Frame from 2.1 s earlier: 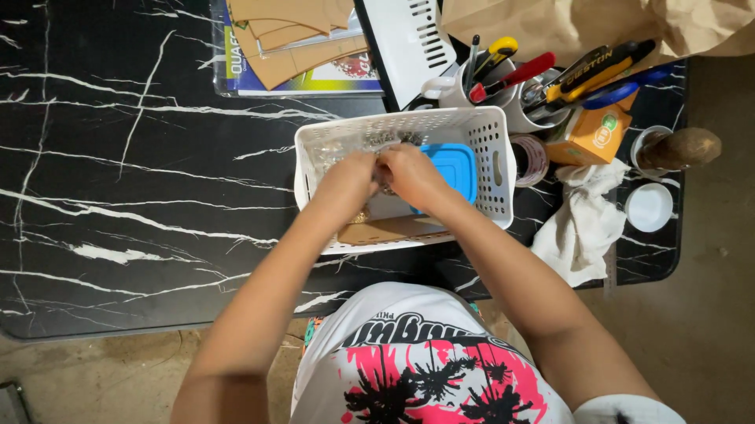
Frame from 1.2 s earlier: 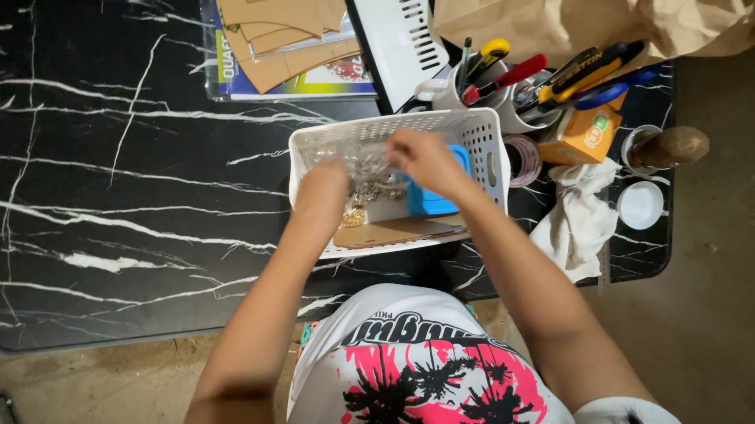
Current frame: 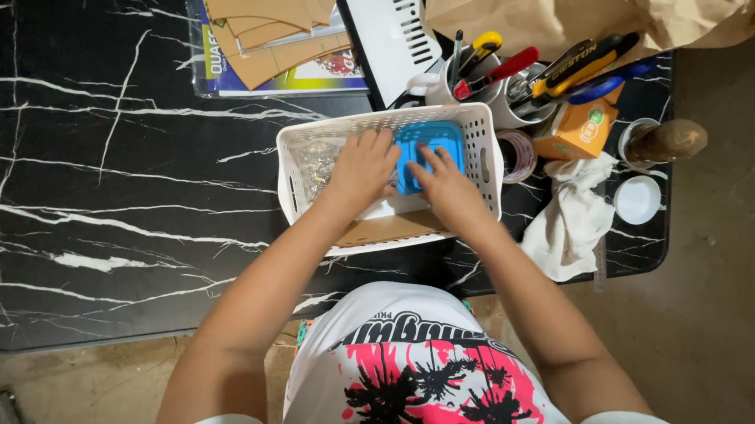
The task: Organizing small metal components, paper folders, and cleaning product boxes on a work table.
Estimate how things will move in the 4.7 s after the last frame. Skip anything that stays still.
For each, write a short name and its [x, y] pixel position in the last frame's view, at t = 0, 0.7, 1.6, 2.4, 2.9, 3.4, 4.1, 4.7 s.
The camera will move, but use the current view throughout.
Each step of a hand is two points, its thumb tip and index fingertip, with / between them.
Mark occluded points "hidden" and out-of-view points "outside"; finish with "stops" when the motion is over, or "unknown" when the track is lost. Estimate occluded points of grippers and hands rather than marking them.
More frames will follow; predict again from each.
small container with blue lid: [429, 155] [413, 168] stops
stack of small brown cutout templates: [277, 32] [277, 32] [277, 32] [244, 13] [255, 23] [260, 35] outside [381, 81]
left hand: [392, 184]/[391, 155] [361, 227]/[362, 225] [292, 80]/[294, 74] [250, 75]/[224, 57] [248, 69]/[212, 51] [269, 69]/[215, 52] [248, 64]/[209, 49] [287, 106]/[278, 77]
right hand: [425, 192]/[412, 161] [416, 246]/[409, 231] [418, 151]/[416, 139] [275, 57]/outside [283, 48]/outside [285, 62]/[285, 6] outside [393, 89]/[406, 60]

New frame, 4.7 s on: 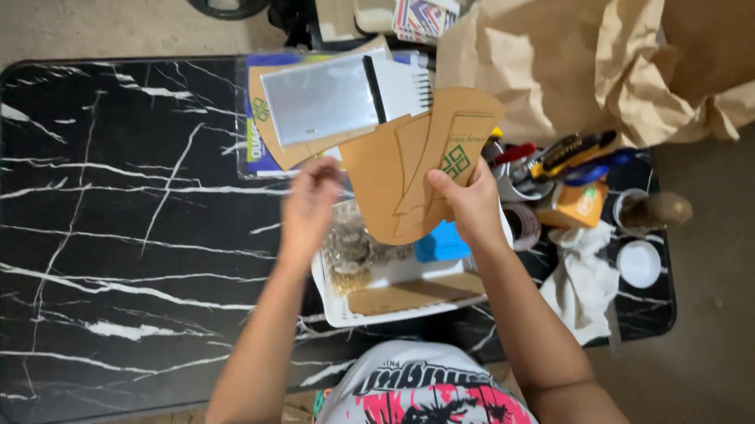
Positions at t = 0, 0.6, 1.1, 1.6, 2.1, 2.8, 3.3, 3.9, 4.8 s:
stack of small brown cutout templates: [419, 167] [427, 207] [447, 250] [429, 294] [434, 292] [451, 264] [447, 222] [458, 224] [434, 219]
left hand: [338, 188]/[330, 163] [422, 234]/[398, 209] [435, 239]/[409, 201] [433, 271]/[429, 275] [431, 272]/[430, 271] [429, 276]/[423, 237] [393, 222]/[388, 207] [399, 229]/[401, 214] [390, 226]/[391, 207]
right hand: [430, 174]/[440, 151] [448, 215]/[453, 189] [449, 265]/[443, 252] [488, 299]/[497, 251] [487, 305]/[474, 289] [528, 260]/[517, 237] [520, 237]/[507, 236] [537, 234]/[524, 229] [539, 232]/[491, 230]

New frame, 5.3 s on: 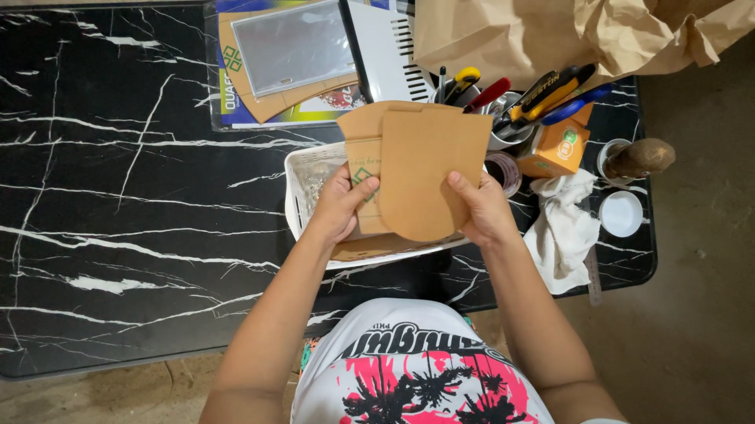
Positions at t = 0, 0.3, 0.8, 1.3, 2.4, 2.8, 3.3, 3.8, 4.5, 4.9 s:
stack of small brown cutout templates: [415, 168] [422, 167] [393, 151] [430, 185] [409, 231] [416, 231] [422, 238] [408, 248] stops
left hand: [374, 181]/[375, 161] [358, 169]/[376, 165] [353, 161]/[362, 147] [387, 180]/[399, 175] [402, 210]/[393, 223] [406, 223]/[405, 216] [406, 231]/[402, 218] [247, 92]/[235, 84] [245, 104]/[239, 102] [262, 94]/[252, 89]
right hand: [454, 172]/[445, 160] [469, 174]/[454, 163] [514, 162]/[496, 151] [469, 193]/[454, 184] [451, 241]/[431, 222] [438, 239]/[434, 230] [446, 203]/[445, 187] [337, 109]/[335, 97] [342, 135]/[331, 96] [345, 135]/[332, 97]

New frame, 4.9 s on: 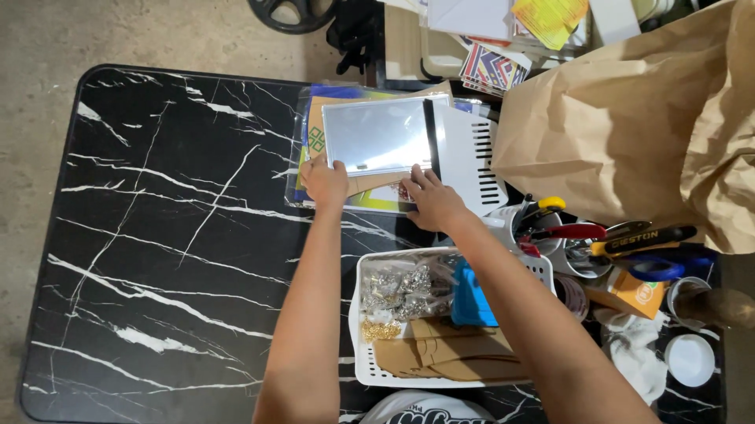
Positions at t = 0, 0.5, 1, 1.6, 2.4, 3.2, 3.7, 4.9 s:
stack of small brown cutout templates: [458, 349] [458, 349] [458, 349] [485, 338] [469, 328] [434, 315] [457, 316] [463, 339]
white sheets in clear plastic sleeve: [376, 135] [361, 138] [420, 133] [513, 249] [546, 244] [527, 296] [459, 351] [462, 377]
left hand: [337, 161]/[327, 155] [317, 165]/[313, 155] [337, 217]/[334, 188] [467, 376]/[470, 337] [441, 364]/[445, 339] [424, 319]/[428, 310] [426, 330]/[431, 315] [347, 204]/[353, 195]
right hand: [411, 216]/[404, 177] [407, 198]/[407, 171] [463, 207]/[461, 195] [558, 315]/[548, 305] [583, 312]/[570, 299] [585, 341]/[577, 333] [529, 358]/[512, 345] [474, 290]/[473, 263]

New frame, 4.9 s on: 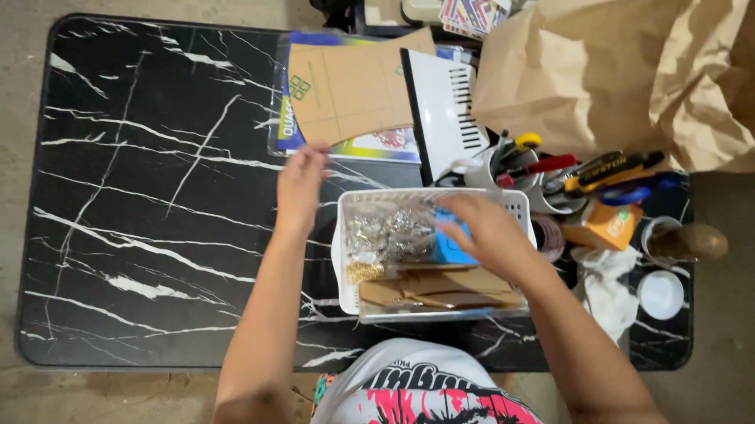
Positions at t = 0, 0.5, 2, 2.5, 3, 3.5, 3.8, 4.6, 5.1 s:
large brown curved sheets with green logos: [354, 90] [345, 85] [295, 93] [450, 185] [457, 205] [455, 197] [454, 202] [483, 267] [485, 309]
left hand: [320, 155]/[326, 148] [292, 124]/[289, 117] [231, 152]/[232, 133] [402, 294]/[421, 276] [379, 228]/[357, 194] [317, 200]/[330, 200] [309, 199]/[325, 198] [413, 217]/[430, 198] [386, 239]/[396, 247]
right hand: [442, 226]/[441, 203] [382, 142]/[384, 102] [383, 136]/[377, 105] [511, 159]/[469, 142] [515, 220]/[496, 201] [569, 228]/[545, 203] [574, 230]/[551, 207] [534, 255]/[545, 208] [531, 319]/[539, 301]

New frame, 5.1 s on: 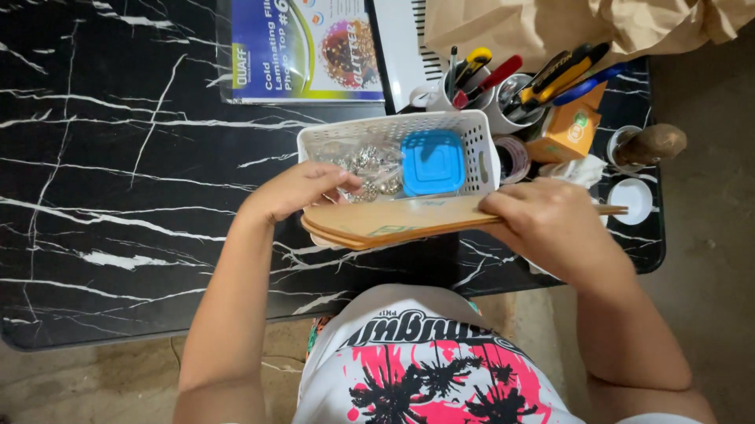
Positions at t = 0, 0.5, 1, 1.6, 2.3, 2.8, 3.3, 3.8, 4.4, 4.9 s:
clear bag of silver metal parts: [366, 168] [366, 168] [366, 168] [366, 168] [345, 171] [345, 171] [345, 178] [348, 188] stops
small container with blue lid: [433, 161] [433, 161] [433, 161] [433, 161] [433, 161] [436, 174] stops
large brown curved sheets with green logos: [431, 218] [419, 223] [419, 222] [405, 168] [514, 66] [375, 95] [365, 122] [376, 117] [358, 97] [352, 96]
left hand: [344, 180]/[358, 189] [338, 180]/[351, 177] [343, 197]/[358, 196] [258, 174]/[323, 157] [405, 167]/[403, 144] [404, 181]/[405, 151] [403, 189]/[406, 147] [403, 203]/[405, 151] [403, 202]/[402, 154] [400, 209]/[392, 179]
right hand: [485, 230]/[490, 211] [451, 230]/[461, 218] [441, 232]/[450, 219] [471, 199]/[472, 186] [514, 110]/[517, 102] [441, 123]/[445, 110] [426, 134]/[434, 113] [434, 123]/[442, 101] [416, 119]/[413, 108] [398, 125]/[394, 109]

